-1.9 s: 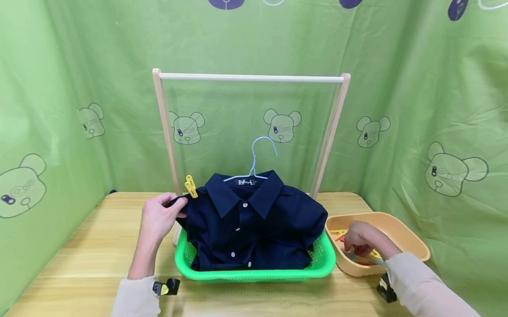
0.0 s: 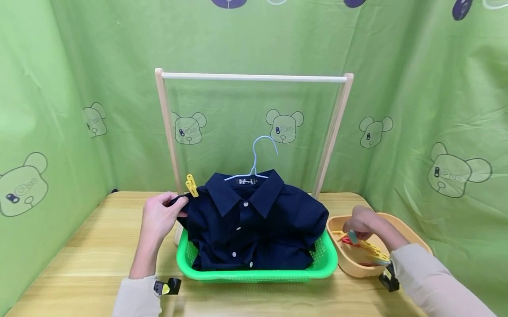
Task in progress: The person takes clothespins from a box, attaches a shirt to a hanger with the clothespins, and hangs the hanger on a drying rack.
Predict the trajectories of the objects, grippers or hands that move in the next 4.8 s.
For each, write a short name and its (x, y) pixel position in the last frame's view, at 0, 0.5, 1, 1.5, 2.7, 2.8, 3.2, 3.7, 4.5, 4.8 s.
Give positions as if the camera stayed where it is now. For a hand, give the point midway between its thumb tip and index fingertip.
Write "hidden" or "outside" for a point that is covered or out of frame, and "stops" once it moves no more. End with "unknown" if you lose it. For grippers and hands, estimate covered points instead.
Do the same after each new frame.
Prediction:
light blue clothespin: (352, 236) (349, 220) (339, 202) (333, 193) (323, 181) (320, 179) (313, 174) (300, 174) (293, 176) (292, 177)
right hand: (360, 230) (356, 215) (349, 198) (343, 186) (331, 175) (330, 174) (323, 169) (311, 169) (305, 171) (305, 170)

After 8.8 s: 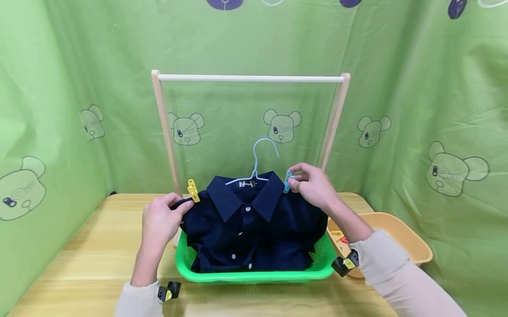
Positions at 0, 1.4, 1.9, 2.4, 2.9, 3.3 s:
navy shirt on a blue hanger with a yellow clothespin: (253, 226) (253, 228) (252, 227) (249, 220) (245, 202) hidden
light blue clothespin: (287, 182) (292, 189) (292, 186) (290, 179) (287, 154) hidden
left hand: (203, 204) (202, 202) (202, 200) (198, 192) (193, 169) unknown
right hand: (300, 176) (314, 177) (325, 186) (331, 193) (337, 201) unknown

